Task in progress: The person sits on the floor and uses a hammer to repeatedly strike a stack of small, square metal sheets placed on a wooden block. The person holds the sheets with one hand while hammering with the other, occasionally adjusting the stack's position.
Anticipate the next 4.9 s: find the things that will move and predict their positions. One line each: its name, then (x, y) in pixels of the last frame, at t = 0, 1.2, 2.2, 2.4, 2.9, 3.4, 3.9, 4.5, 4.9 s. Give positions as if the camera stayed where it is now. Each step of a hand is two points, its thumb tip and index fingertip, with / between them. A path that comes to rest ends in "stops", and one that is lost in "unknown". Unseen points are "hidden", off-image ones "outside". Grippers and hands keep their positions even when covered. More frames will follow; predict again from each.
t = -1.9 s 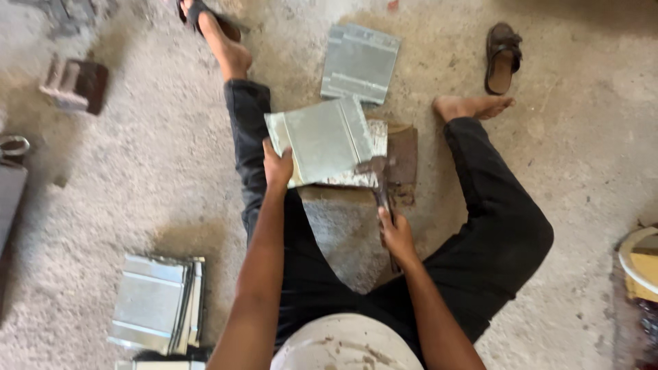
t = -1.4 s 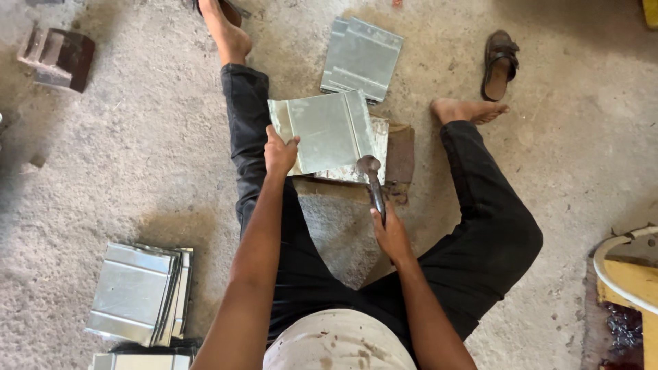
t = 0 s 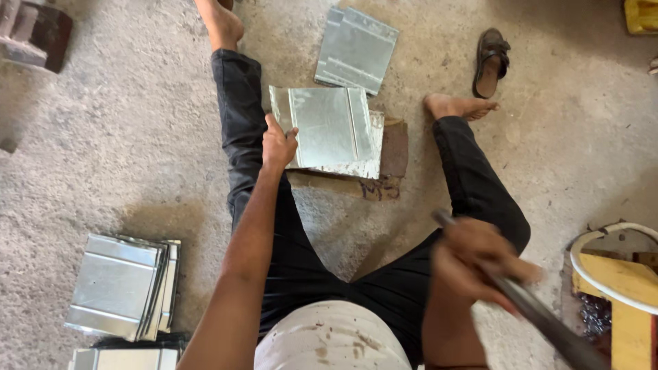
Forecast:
ball-peen hammer: (540, 317) (580, 243) (377, 177) (488, 161) (393, 171) (384, 184) (560, 287) (565, 253) (406, 166)
square ridged metal sheet: (321, 127) (317, 133) (318, 141) (320, 144) (323, 148) stops
left hand: (296, 129)/(275, 120) (292, 136)/(272, 130) (292, 145)/(271, 136) (293, 149)/(273, 141) (292, 150)/(272, 143) stops
right hand: (509, 302)/(483, 263) (539, 260)/(499, 230) (383, 201)/(380, 217) (471, 207)/(449, 209) (397, 201)/(392, 220) (374, 203)/(378, 209) (477, 247)/(459, 224) (531, 259)/(509, 225) (414, 198)/(409, 215)

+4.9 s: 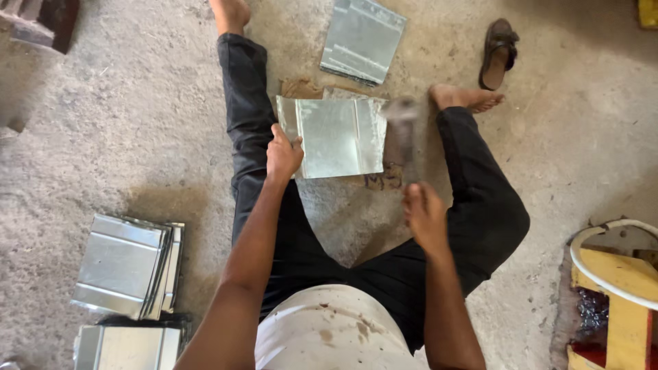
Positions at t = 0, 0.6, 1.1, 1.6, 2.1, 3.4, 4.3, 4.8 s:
ball-peen hammer: (410, 159) (404, 164) (424, 184) (599, 286) (529, 140) (433, 131) (598, 253) (557, 145)
right hand: (417, 191)/(410, 207) (402, 185)/(398, 203) (390, 202)/(388, 208) (560, 280)/(531, 231) (490, 191)/(471, 202) (432, 180)/(418, 189) (562, 254)/(531, 209) (520, 174)/(503, 173)

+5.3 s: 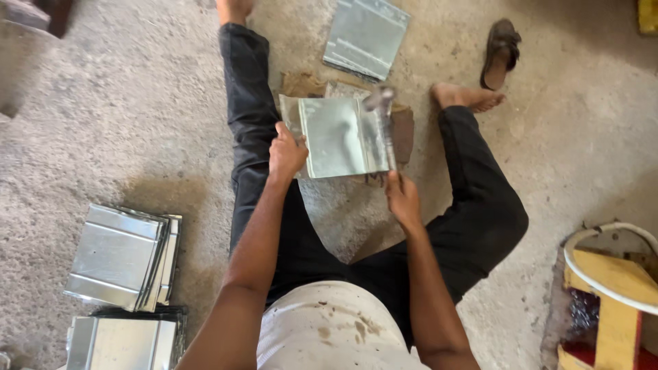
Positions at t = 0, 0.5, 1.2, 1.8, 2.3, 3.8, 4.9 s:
ball-peen hammer: (389, 144) (502, 190) (430, 157) (521, 210) (541, 145) (396, 149) (426, 155)
square ridged metal sheet: (331, 137) (333, 134) (333, 141) (331, 146) (330, 144) (340, 112) (327, 115)
left hand: (304, 136)/(284, 127) (304, 138)/(285, 129) (303, 143)/(282, 127) (303, 148)/(284, 138) (301, 148)/(281, 137) (335, 140)/(354, 126) (352, 139)/(361, 120)
right hand: (393, 169)/(388, 186) (418, 178)/(411, 171) (400, 183)/(395, 179) (457, 209)/(442, 187) (483, 191)/(459, 176) (403, 163)/(389, 180) (481, 163)/(497, 151)

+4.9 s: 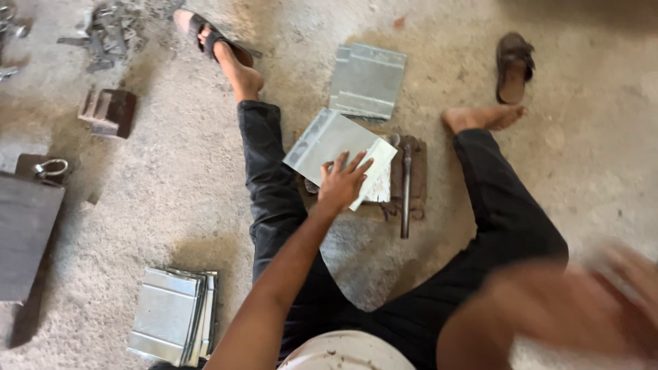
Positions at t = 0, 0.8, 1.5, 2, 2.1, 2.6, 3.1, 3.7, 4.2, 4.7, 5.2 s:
ball-peen hammer: (406, 180) (399, 179) (421, 161) (388, 176) (387, 177) (382, 185) (494, 143) (454, 105) (411, 140) (393, 171) (510, 215)
square ridged metal sheet: (339, 159) (336, 163) (343, 172) (346, 173) (346, 173) (348, 176) (349, 173) (350, 176) (351, 181) (351, 173) (352, 173)
left hand: (366, 178)/(372, 159) (357, 162)/(359, 139) (358, 157)/(356, 136) (358, 155)/(352, 133) (358, 156)/(352, 135) (363, 161)/(359, 134) (363, 155)/(357, 133) (363, 158)/(355, 134) (362, 156)/(354, 134) (361, 162)/(358, 140) (361, 162)/(357, 140)
right hand: (462, 179)/(480, 164) (391, 193)/(406, 184) (407, 181)/(406, 169) (386, 189)/(395, 184) (385, 191)/(393, 188) (381, 198)/(388, 194) (492, 181)/(454, 174) (461, 134)/(450, 157) (415, 149)/(414, 165) (399, 170)/(407, 172) (469, 205)/(458, 185)

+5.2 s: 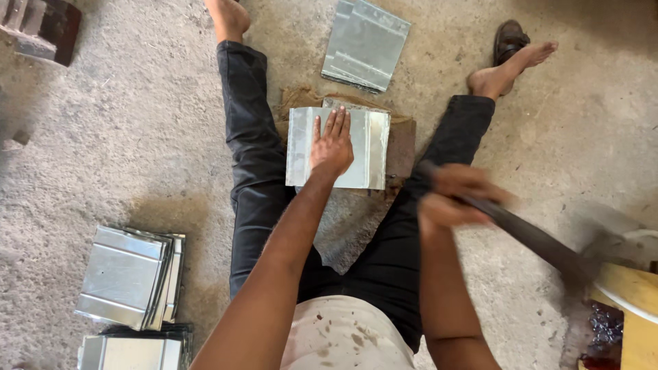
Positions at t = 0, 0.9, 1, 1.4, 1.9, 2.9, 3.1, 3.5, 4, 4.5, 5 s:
ball-peen hammer: (519, 228) (440, 145) (541, 137) (397, 163) (573, 242) (470, 136) (597, 234) (424, 151) (398, 175) (556, 274) (598, 217)
square ridged metal sheet: (336, 148) (338, 142) (340, 145) (339, 143) (340, 138) (342, 131) (343, 134) (341, 131) (343, 126) stops
left hand: (348, 138)/(347, 112) (348, 136)/(347, 107) (349, 135)/(348, 107) (352, 135)/(348, 108) (351, 126)/(348, 101) (351, 127)/(348, 102) (352, 125)/(353, 101) (349, 121)/(348, 95) stops
right hand: (478, 211)/(465, 187) (436, 176)/(422, 188) (512, 186)/(486, 189) (398, 182)/(401, 183) (529, 238)/(508, 209) (458, 178)/(443, 182) (566, 241)/(537, 214) (424, 183)/(411, 190) (395, 191)/(397, 196) (487, 243)/(477, 223) (532, 245)/(502, 217)

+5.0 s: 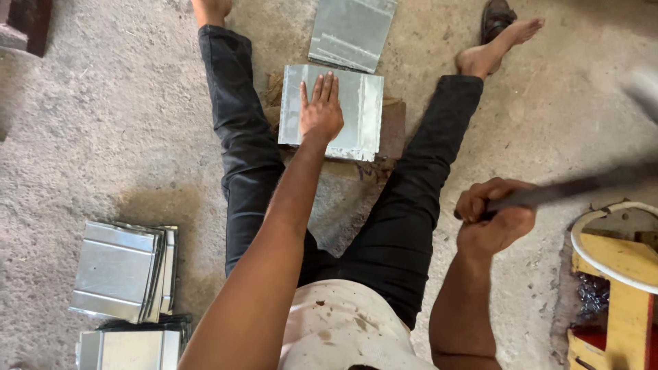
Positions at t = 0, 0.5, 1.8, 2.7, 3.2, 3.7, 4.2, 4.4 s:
ball-peen hammer: (581, 187) (445, 145) (405, 184) (397, 174) (397, 161) (397, 169) (418, 150) (407, 129)
square ridged metal sheet: (331, 110) (330, 108) (332, 110) (328, 118) (329, 119) (331, 122) (330, 123) (330, 129)
left hand: (337, 102)/(334, 76) (337, 102)/(335, 76) (337, 103)/(334, 77) (336, 113)/(330, 87) (338, 115)/(333, 87) (338, 116)/(333, 89) stops
right hand: (520, 217)/(491, 193) (439, 193)/(423, 196) (395, 204)/(392, 207) (389, 193)/(389, 192) (391, 180)/(388, 179) (392, 188)/(389, 190) (403, 172)/(399, 170) (413, 157)/(402, 167)

